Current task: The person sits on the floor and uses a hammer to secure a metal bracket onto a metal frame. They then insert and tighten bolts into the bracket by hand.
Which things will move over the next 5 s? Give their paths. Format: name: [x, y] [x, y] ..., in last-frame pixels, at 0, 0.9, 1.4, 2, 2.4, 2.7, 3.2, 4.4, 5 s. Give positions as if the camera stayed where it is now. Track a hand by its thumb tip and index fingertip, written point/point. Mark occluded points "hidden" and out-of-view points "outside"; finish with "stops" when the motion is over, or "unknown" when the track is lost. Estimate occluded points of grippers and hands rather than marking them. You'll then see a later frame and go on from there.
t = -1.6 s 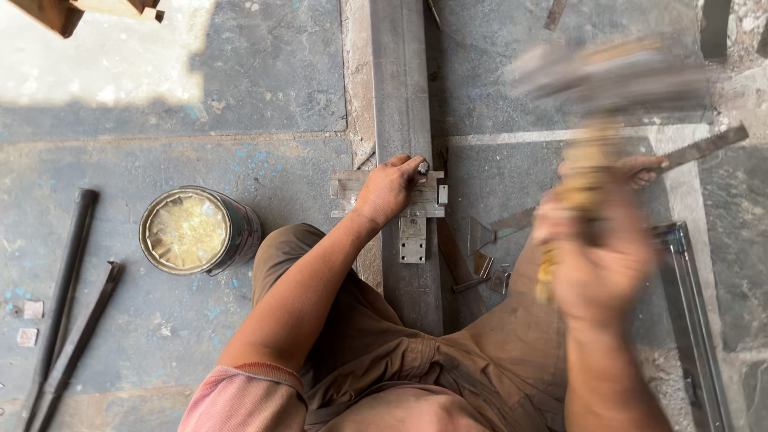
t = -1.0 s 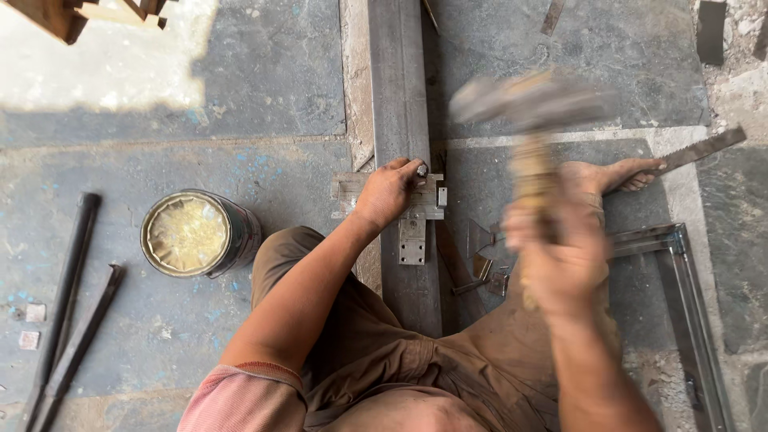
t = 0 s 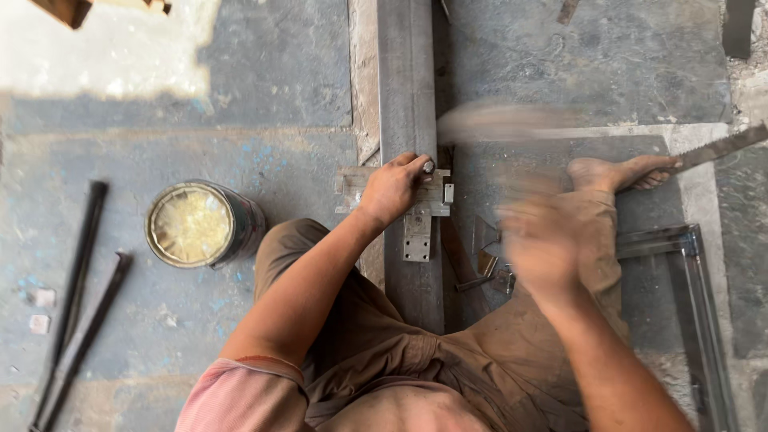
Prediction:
ball-peen hammer with yellow wrapped handle: [526, 168] [469, 184] [458, 198] [471, 204] [506, 209] [482, 208] [468, 214] [462, 196] [494, 190]
notched metal bracket: [394, 192] [395, 195] [393, 197] [406, 188] [398, 188] [400, 177] [404, 182] stops
steel punch: [427, 167] [425, 172] [416, 193] hidden hidden hidden hidden hidden hidden
left hand: [416, 180]/[427, 159] [408, 185]/[418, 163] [428, 207]/[418, 204] [379, 189]/[395, 175] [393, 171]/[381, 154] [398, 164]/[390, 148] [398, 192]/[392, 143] [395, 198]/[383, 147] [395, 200]/[386, 146]
right hand: [494, 211]/[506, 178] [472, 228]/[489, 196] [460, 233]/[475, 201] [473, 238]/[491, 209] [495, 234]/[505, 207] [475, 234]/[484, 208] [458, 229]/[458, 214] [463, 220]/[466, 196] [483, 216]/[495, 192]

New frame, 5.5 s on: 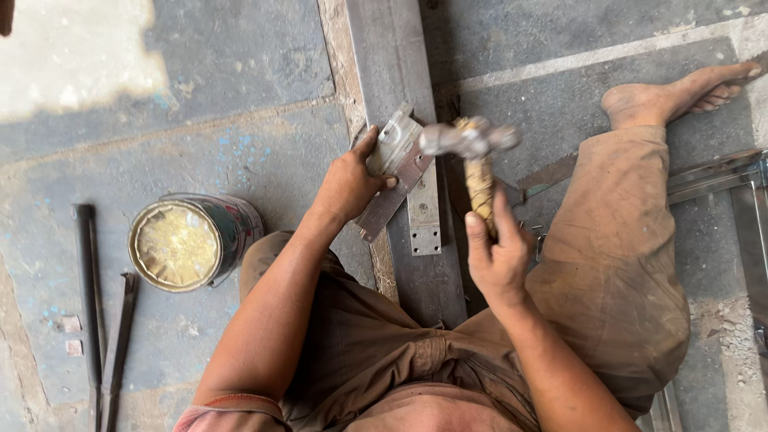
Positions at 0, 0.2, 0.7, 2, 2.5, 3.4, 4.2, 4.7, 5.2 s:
ball-peen hammer with yellow wrapped handle: [479, 180] [445, 186] [487, 169] [494, 346] stops
notched metal bracket: [394, 168] [393, 171] [393, 161] [375, 136] [386, 159] [391, 147] [393, 150] [392, 142] [363, 126]
steel punch: hidden hidden hidden hidden hidden [456, 166] [429, 149] [419, 145] hidden
left hand: [392, 186]/[372, 123] [396, 186]/[375, 121] [388, 178]/[367, 122] [382, 147]/[338, 101] [403, 178]/[351, 119] [400, 192]/[403, 116] [398, 191]/[410, 118] [399, 184]/[410, 112] [409, 149]/[411, 109]
right hand: [474, 214]/[492, 179] [447, 216]/[463, 181] [480, 206]/[499, 178] [462, 327]/[470, 310] [460, 320]/[468, 312] [467, 164]/[471, 157] [419, 155]/[426, 146] [415, 155]/[425, 142] [413, 138]/[415, 130]

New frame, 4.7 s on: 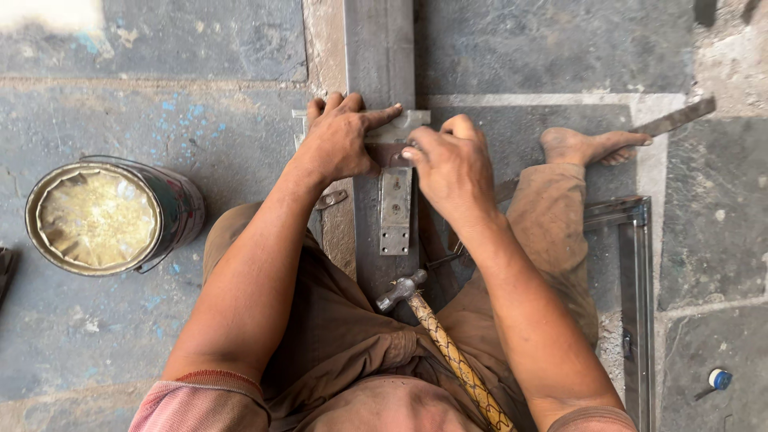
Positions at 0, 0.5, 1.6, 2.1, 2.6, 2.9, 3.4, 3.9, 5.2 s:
notched metal bracket: [374, 137] [354, 114] hidden hidden hidden [368, 126] [359, 108] [367, 132] [360, 142]
steel punch: [410, 144] hidden hidden hidden hidden [343, 125] [345, 116] [405, 136] [399, 152]
left hand: [373, 180]/[397, 112] [394, 147]/[404, 109] unknown
right hand: [405, 153]/[417, 143] [409, 136]/[412, 129] [591, 226]/[619, 185] [569, 195]/[628, 184] [722, 168]/[667, 152] [581, 209]/[556, 197] [456, 287]/[468, 263] [427, 170]/[416, 147] [426, 200]/[433, 169]

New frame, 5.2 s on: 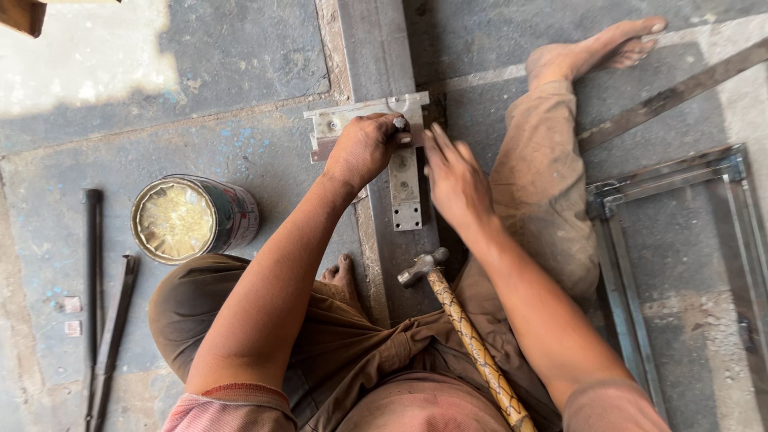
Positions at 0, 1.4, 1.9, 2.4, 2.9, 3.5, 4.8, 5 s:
ball-peen hammer with yellow wrapped handle: [464, 326] [442, 145] [447, 148] [474, 159] [431, 142] [441, 120] [448, 138] [426, 157]
notched metal bracket: [360, 124] [357, 128] [353, 117] [353, 124] [355, 128] [356, 116] [349, 90] [336, 107]
steel punch: [398, 125] [402, 120] [394, 114] [393, 111] [394, 120] [398, 110] [385, 90] [359, 107]
left hand: [404, 136]/[403, 126] [397, 136]/[400, 117] [398, 126]/[394, 117] [401, 125]/[391, 120] [400, 128]/[396, 119] [398, 126]/[398, 107] [390, 101]/[384, 95] [370, 114]/[364, 107]
right hand: [431, 165]/[430, 134] [459, 198]/[475, 146] [458, 194]/[471, 146] [480, 214]/[499, 163] [452, 186]/[463, 134] [465, 173]/[475, 121] [448, 178]/[464, 128] [428, 200]/[439, 150]

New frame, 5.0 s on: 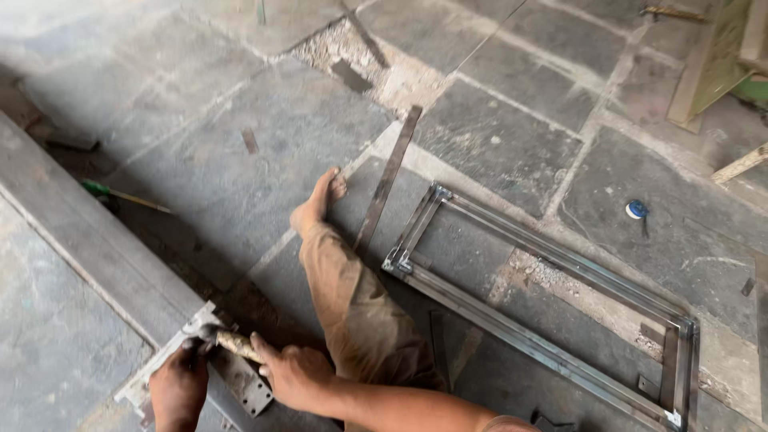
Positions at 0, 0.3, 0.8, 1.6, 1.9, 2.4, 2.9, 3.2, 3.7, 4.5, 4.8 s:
ball-peen hammer with yellow wrapped handle: [238, 344] [239, 351] [235, 351] [233, 349] [237, 356] [249, 332] [251, 342] [253, 342] [267, 354] [288, 345] [284, 325]
notched metal bracket: [170, 360] [167, 365] [163, 368] [164, 360] [168, 364] [175, 330] [179, 340] [186, 340] [193, 342] [210, 341] [207, 348]
steel punch: [192, 347] [203, 347] [188, 346] [165, 350] [157, 361] [120, 346] hidden hidden hidden hidden hidden
left hand: [203, 346]/[198, 345] [206, 350]/[199, 352] [197, 343]/[192, 348] [171, 346]/[176, 341] [168, 348]/[169, 340] [137, 360]/[129, 349] [185, 399]/[161, 337] [184, 383]/[163, 346] [199, 387]/[168, 332] [207, 387]/[181, 329] [210, 395]/[186, 333]
right hand: [265, 373]/[254, 334] [267, 384]/[258, 344] [264, 382]/[256, 344] [273, 379]/[257, 340] [276, 376]/[260, 340] [284, 373]/[270, 335] [290, 371]/[273, 332] [296, 376]/[276, 335] [310, 395]/[308, 347] [323, 381]/[324, 346] [319, 361]/[316, 328]

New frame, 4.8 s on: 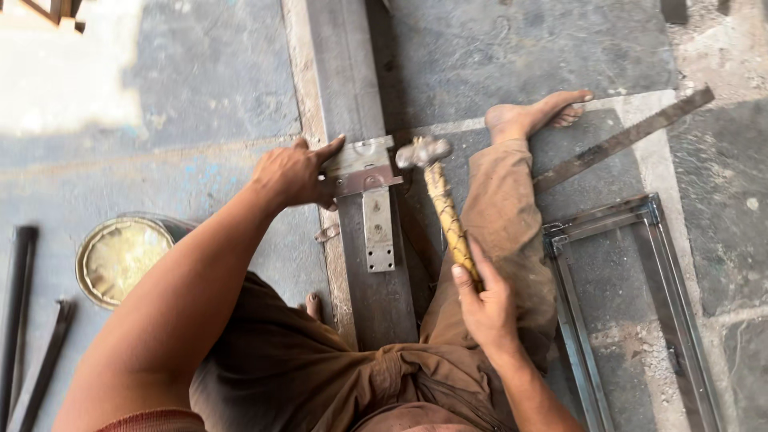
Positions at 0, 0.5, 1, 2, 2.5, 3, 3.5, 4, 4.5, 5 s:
ball-peen hammer with yellow wrapped handle: [445, 210] [415, 218] [540, 226] [406, 213] [404, 207] [427, 325] [421, 344] stops
notched metal bracket: [352, 169] [347, 178] [348, 175] [346, 174] [343, 171] [354, 189] [358, 205] [361, 202] stops
left hand: [336, 214]/[340, 140] [335, 221]/[343, 148] [334, 219]/[341, 148] [333, 219]/[340, 147] [333, 219]/[340, 146] [333, 230]/[348, 157] [331, 248]/[352, 176] [336, 238]/[357, 172] [337, 240]/[359, 170] [347, 222]/[349, 164]
right hand: [455, 267]/[469, 233] [436, 261]/[445, 229] [495, 292]/[500, 252] [437, 254]/[440, 228] [433, 253]/[441, 223] [457, 380]/[452, 342] [423, 267]/[434, 239] [390, 212]/[402, 177] stops

